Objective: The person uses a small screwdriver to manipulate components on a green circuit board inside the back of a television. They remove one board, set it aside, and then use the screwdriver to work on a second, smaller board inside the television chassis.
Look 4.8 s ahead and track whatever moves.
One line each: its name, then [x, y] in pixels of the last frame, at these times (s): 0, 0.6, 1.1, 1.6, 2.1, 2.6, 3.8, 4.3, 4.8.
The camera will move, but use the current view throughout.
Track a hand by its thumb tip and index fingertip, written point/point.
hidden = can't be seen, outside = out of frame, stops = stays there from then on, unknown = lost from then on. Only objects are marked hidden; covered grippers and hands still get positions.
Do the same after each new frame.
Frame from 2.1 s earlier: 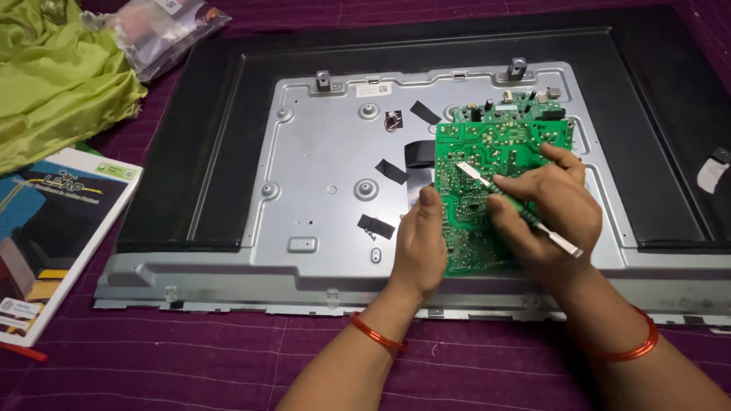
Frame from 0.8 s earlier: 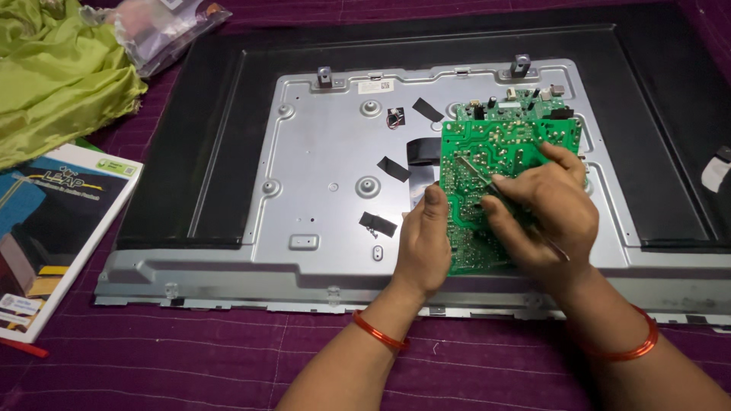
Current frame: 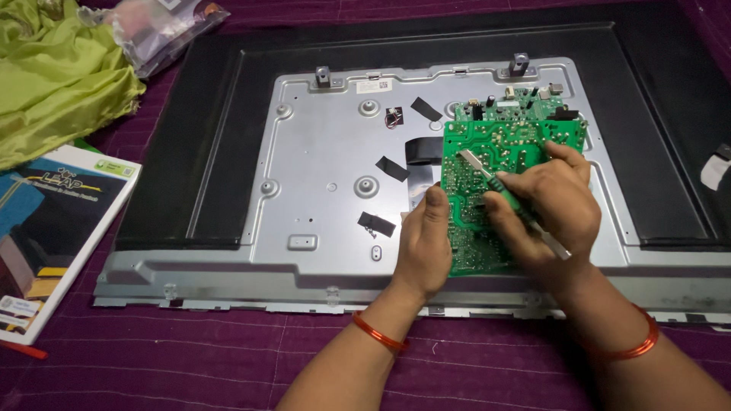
large green circuit board: [509, 195] [510, 197] [495, 184] [463, 162] [469, 162] [473, 163] stops
flat metal tool with green grip: [515, 204] [519, 208] [519, 216] [509, 222] [510, 220] [526, 217] [535, 215] stops
left hand: [430, 192]/[447, 228] [431, 190]/[446, 229] [407, 185]/[450, 172] [376, 178]/[414, 156] [384, 188]/[426, 187] [392, 195]/[427, 161] [396, 200]/[425, 169] [399, 194]/[434, 168] [402, 193]/[430, 159]
right hand: [484, 197]/[502, 186] [489, 198]/[502, 192] [491, 207]/[500, 195] [481, 212]/[491, 206] [480, 212]/[490, 205] [502, 210]/[506, 207] stops

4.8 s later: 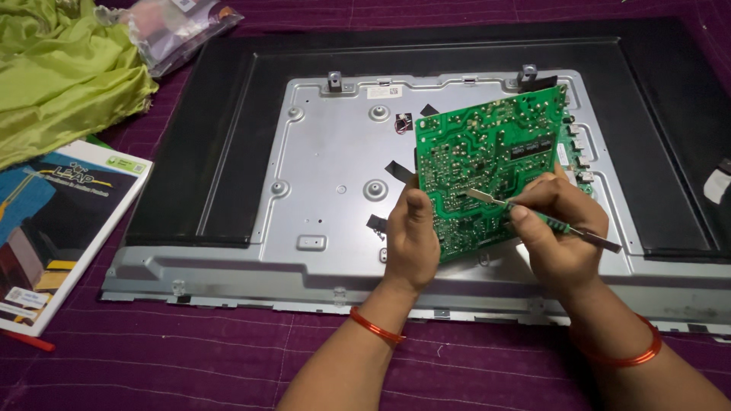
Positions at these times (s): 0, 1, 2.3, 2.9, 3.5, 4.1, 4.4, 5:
flat metal tool with green grip: [544, 219] [544, 219] [543, 219] [544, 215] [544, 215] [535, 216] [532, 216] [529, 213]
left hand: [415, 196]/[442, 164] [417, 197]/[446, 168] [414, 198]/[443, 169] [422, 194]/[452, 181] [424, 198]/[455, 177] [410, 189]/[441, 208] [412, 188]/[448, 195] [412, 187]/[445, 204]
right hand: [517, 213]/[519, 212] [517, 212]/[518, 216] [516, 213]/[516, 213] [519, 210]/[519, 210] [519, 211]/[518, 213] [508, 211]/[507, 210] [506, 212]/[504, 209] [500, 209]/[503, 208]

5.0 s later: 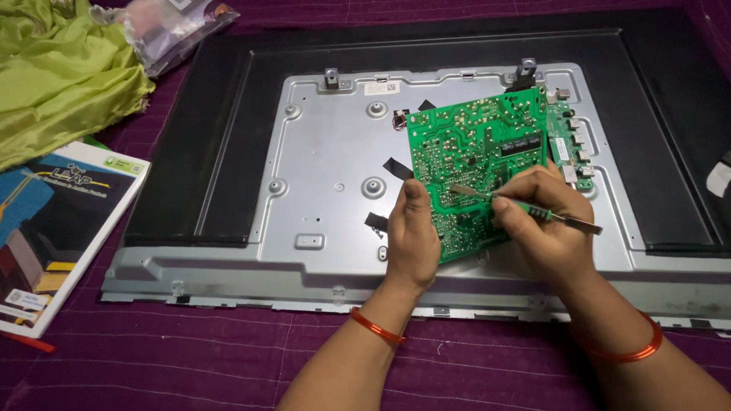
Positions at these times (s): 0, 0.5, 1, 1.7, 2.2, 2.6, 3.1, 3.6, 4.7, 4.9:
large green circuit board: [484, 169] [483, 169] [483, 170] [482, 170] [484, 170] [483, 170] [484, 170] [469, 168] stops
left hand: [408, 184]/[443, 201] [407, 180]/[445, 175] [407, 180]/[444, 181] [406, 179]/[442, 171] [406, 179]/[446, 180] [406, 180]/[445, 178] [407, 180]/[446, 185] [385, 173]/[413, 164] [387, 176]/[415, 159] [386, 175]/[419, 159]
right hand: [498, 205]/[501, 204] [500, 206]/[501, 204] [499, 207]/[497, 204] [499, 208]/[500, 203] [495, 210]/[495, 204] [495, 208]/[494, 202] [494, 209]/[494, 201] [504, 220]/[506, 215] stops

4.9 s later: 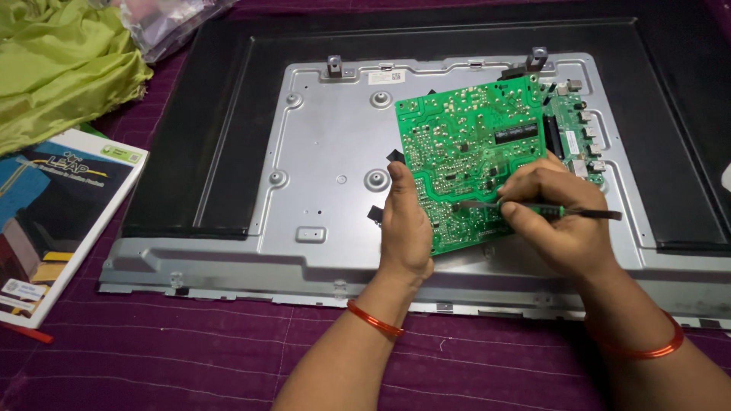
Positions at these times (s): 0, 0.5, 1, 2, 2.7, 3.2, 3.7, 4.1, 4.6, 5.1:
left hand: [390, 169]/[424, 152] [387, 167]/[419, 150] [383, 167]/[416, 148] [387, 168]/[415, 151] [392, 170]/[410, 161] [397, 170]/[434, 187] [402, 171]/[437, 170] [396, 171]/[429, 171] [395, 170]/[420, 164] [389, 171]/[409, 158]
right hand: [509, 211]/[511, 208] [507, 213]/[512, 211] [502, 214]/[506, 210] [504, 211]/[504, 206] [505, 210]/[506, 205] [507, 212]/[509, 209] [503, 217]/[502, 211] [504, 216]/[506, 211] [499, 216]/[501, 213] [494, 220]/[499, 218]

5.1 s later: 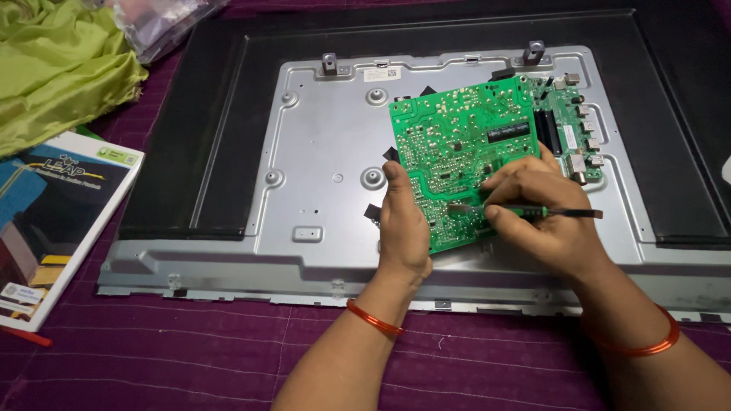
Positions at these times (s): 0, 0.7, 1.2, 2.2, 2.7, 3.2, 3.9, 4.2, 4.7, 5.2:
large green circuit board: [471, 162] [487, 152] [490, 146] [455, 126] stops
flat metal tool with green grip: [527, 210] [556, 194] [592, 195] [577, 189] [577, 191] [572, 188] [568, 189] [579, 187] [569, 183] [581, 186]
left hand: [384, 168]/[405, 154] [413, 163]/[453, 148] [409, 156]/[485, 159] [369, 151]/[432, 139] [367, 152]/[429, 138] [367, 155]/[426, 138] [369, 154]/[426, 137] [369, 155]/[428, 138] [367, 156]/[424, 141] [364, 157]/[419, 142]
right hand: [491, 215]/[496, 213] [524, 195]/[520, 193] [566, 188]/[561, 187] [548, 180]/[546, 189] [543, 178]/[541, 190] [541, 179]/[538, 187] [537, 178]/[532, 180] [547, 172]/[543, 184] [533, 173]/[530, 175] [549, 170]/[548, 183]

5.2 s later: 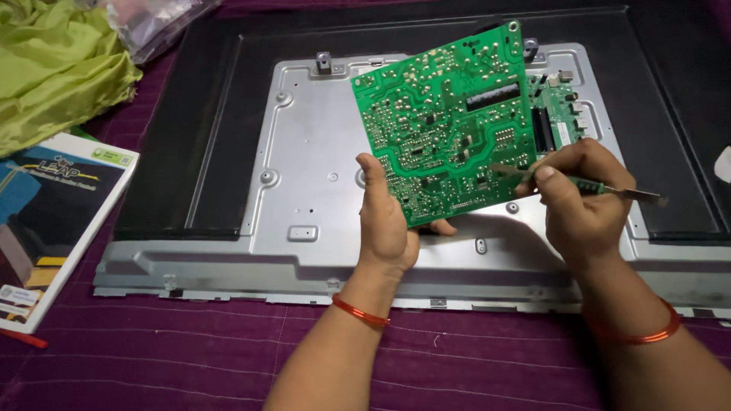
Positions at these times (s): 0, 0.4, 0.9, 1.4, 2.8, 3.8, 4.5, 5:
flat metal tool with green grip: [578, 184] [574, 184] [572, 184] [579, 183] [584, 181] [588, 180] [565, 179] [600, 183]
left hand: [360, 157]/[415, 141] [363, 157]/[422, 141] [359, 156]/[419, 140] [363, 158]/[420, 140] [361, 158]/[419, 139] [351, 161]/[397, 137] stops
right hand: [546, 169]/[544, 182] [541, 169]/[538, 180] [541, 166]/[538, 175] [545, 167]/[542, 179] [548, 163]/[546, 176] [555, 160]/[552, 172] [529, 164]/[536, 172] [568, 160]/[572, 178]

